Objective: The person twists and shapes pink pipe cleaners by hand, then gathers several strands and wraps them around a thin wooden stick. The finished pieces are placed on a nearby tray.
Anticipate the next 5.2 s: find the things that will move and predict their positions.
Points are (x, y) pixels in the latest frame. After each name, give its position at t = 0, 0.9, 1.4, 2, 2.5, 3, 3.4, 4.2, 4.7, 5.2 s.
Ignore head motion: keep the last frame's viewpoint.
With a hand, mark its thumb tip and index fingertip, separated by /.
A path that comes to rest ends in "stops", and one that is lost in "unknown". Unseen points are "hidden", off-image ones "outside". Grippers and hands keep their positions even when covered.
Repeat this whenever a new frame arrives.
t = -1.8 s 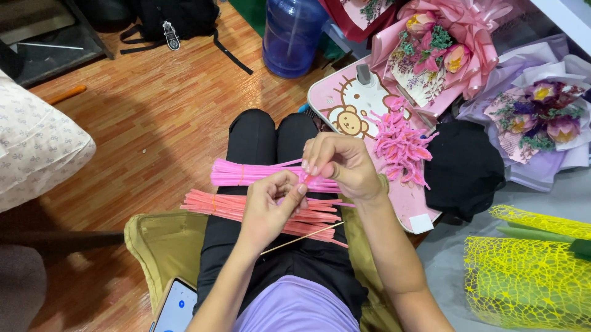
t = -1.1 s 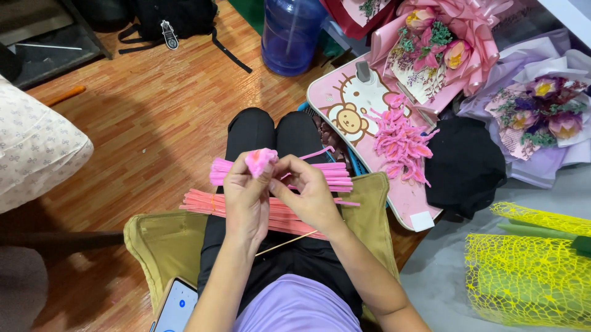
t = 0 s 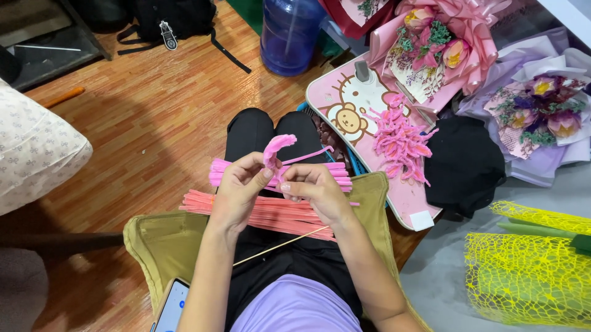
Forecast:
pink pipe cleaner petal: (275, 153) (290, 145) (298, 149) (338, 114) (417, 146) hidden hidden hidden hidden hidden
small bunch of pink and coral pipe cleaners: hidden hidden hidden hidden hidden hidden hidden (271, 192) (337, 139) (288, 156)
left hand: (276, 169)/(277, 165) (289, 170)/(285, 164) (299, 174)/(289, 172) (312, 180)/(289, 144) (260, 172)/(260, 144) (250, 167)/(259, 144) (254, 175)/(262, 154) (254, 175)/(261, 155) (252, 161)/(257, 141) (254, 120)/(272, 114)
right hand: (281, 184)/(280, 184) (285, 179)/(289, 171) (390, 140)/(373, 166) (343, 144)/(342, 144) (419, 148)/(425, 145) (311, 166)/(302, 163) (284, 184)/(289, 182) (286, 202)/(285, 196) (359, 164)/(357, 158) (303, 171)/(295, 180)

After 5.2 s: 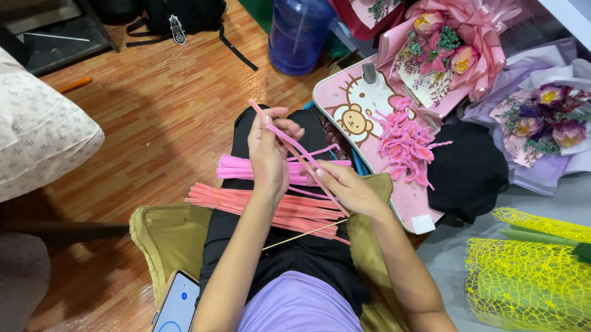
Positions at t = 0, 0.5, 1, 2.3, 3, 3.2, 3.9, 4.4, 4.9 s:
small bunch of pink and coral pipe cleaners: (297, 153) (294, 143) (293, 148) (252, 147) (251, 152) (256, 161) (330, 178) (334, 150) (333, 152)
left hand: (265, 116)/(283, 111) (273, 122)/(293, 107) (278, 120)/(299, 112) (167, 101)/(176, 101) (166, 104)/(180, 103) (192, 105)/(201, 105) (329, 158)/(343, 161) (330, 158)/(349, 166) (329, 156)/(344, 167)
right hand: (312, 169)/(303, 177) (308, 165)/(294, 175) (306, 170)/(296, 179) (329, 193)/(337, 188) (318, 214)/(314, 217) (317, 223)/(314, 229) (327, 136)/(330, 136) (338, 146)/(340, 134) (333, 142)/(340, 138)

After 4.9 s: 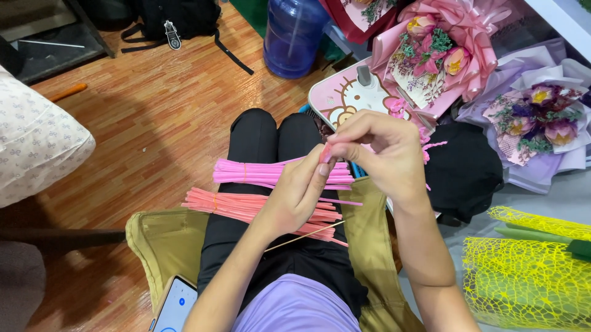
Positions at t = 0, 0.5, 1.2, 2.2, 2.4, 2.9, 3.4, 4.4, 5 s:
small bunch of pink and coral pipe cleaners: (327, 155) (307, 198) (320, 204) (321, 205) (321, 205) (261, 147) (275, 150) (277, 151) (280, 152)
left hand: (323, 159)/(338, 170) (313, 172)/(320, 193) (329, 189)/(338, 206) (329, 182)/(337, 200) (330, 179)/(332, 200) (211, 126)/(238, 129) (210, 119)/(229, 128) (209, 129)/(229, 136) (268, 109)/(282, 120)
right hand: (327, 145)/(333, 141) (364, 109)/(376, 123) (334, 175)/(333, 174) (334, 166)/(328, 163) (336, 165)/(326, 164) (299, 179)/(293, 174) (304, 164)/(306, 163) (308, 155)/(323, 156) (296, 162)/(294, 158)

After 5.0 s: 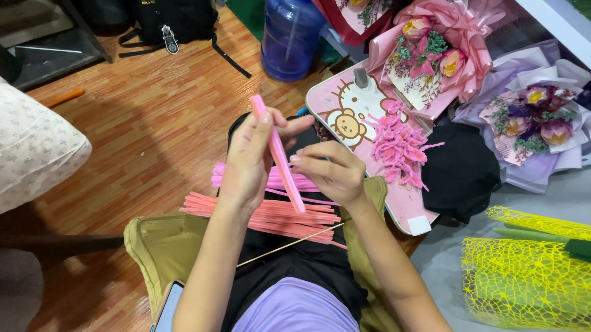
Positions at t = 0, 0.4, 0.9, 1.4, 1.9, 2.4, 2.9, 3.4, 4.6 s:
small bunch of pink and coral pipe cleaners: (278, 155) (282, 163) (274, 160) (278, 162) (281, 165) (297, 152) (298, 151) (284, 146) (267, 149)
left hand: (266, 112)/(280, 124) (283, 120)/(297, 137) (270, 124)/(279, 136) (274, 125)/(282, 134) (275, 132)/(284, 132) (312, 165)/(311, 142) (303, 154)/(310, 156) (283, 144)/(295, 160) (238, 147)/(257, 156)
right hand: (294, 164)/(292, 161) (291, 167)/(278, 172) (280, 171)/(278, 173) (286, 172)/(274, 171) (285, 175)/(279, 173) (291, 165)/(289, 160) (293, 164)/(292, 164) (308, 145)/(301, 141) (276, 168)/(286, 142)

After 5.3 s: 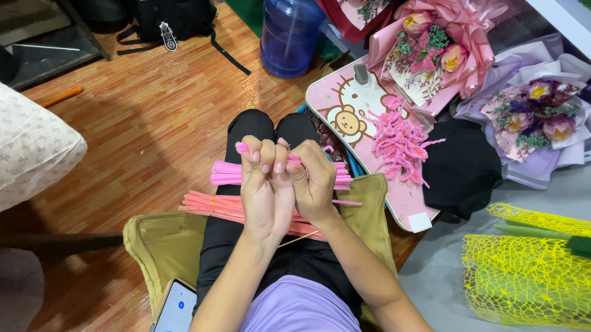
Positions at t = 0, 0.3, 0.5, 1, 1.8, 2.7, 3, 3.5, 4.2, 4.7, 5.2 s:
small bunch of pink and coral pipe cleaners: (268, 153) (268, 155) (268, 156) (269, 147) (277, 148) (253, 144) (239, 147) (239, 149) (257, 151) (243, 149) (194, 131)
single pink pipe cleaner: hidden hidden hidden hidden hidden hidden hidden (319, 178) (272, 176) (264, 134) (231, 149)
left hand: (242, 151)/(255, 161) (243, 151)/(257, 160) (246, 151)/(260, 162) (263, 142)/(272, 145) (259, 136)/(282, 144) (246, 136)/(261, 139) (233, 141)/(245, 142) (232, 143)/(244, 145) (250, 149)/(253, 133) (232, 150)/(251, 145) (180, 129)/(201, 130)
right hand: (291, 163)/(284, 168) (291, 161)/(283, 169) (294, 159)/(286, 172) (277, 160)/(290, 138) (281, 155)/(282, 145) (283, 156)/(290, 141) (289, 183)/(291, 179) (304, 181)/(305, 179) (269, 182)/(271, 177) (264, 173)/(268, 160) (326, 158)/(327, 154)

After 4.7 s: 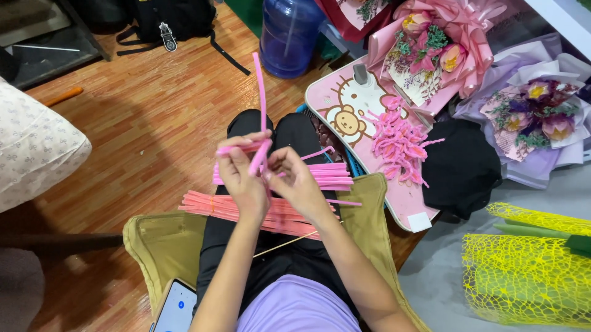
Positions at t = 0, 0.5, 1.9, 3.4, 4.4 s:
small bunch of pink and coral pipe cleaners: (242, 148) (192, 131) (275, 163) (259, 161) (174, 101)
single pink pipe cleaner: (263, 134) (230, 148) (306, 160) (294, 143) (252, 127)
left hand: (231, 150)/(250, 144) (179, 129)/(200, 130) (276, 150)/(287, 166) (266, 159)/(271, 152) (181, 99)/(195, 100)
right hand: (263, 173)/(268, 160) (325, 158)/(326, 153) (322, 135)/(318, 128) (334, 127)/(328, 122) (309, 154)/(310, 134)

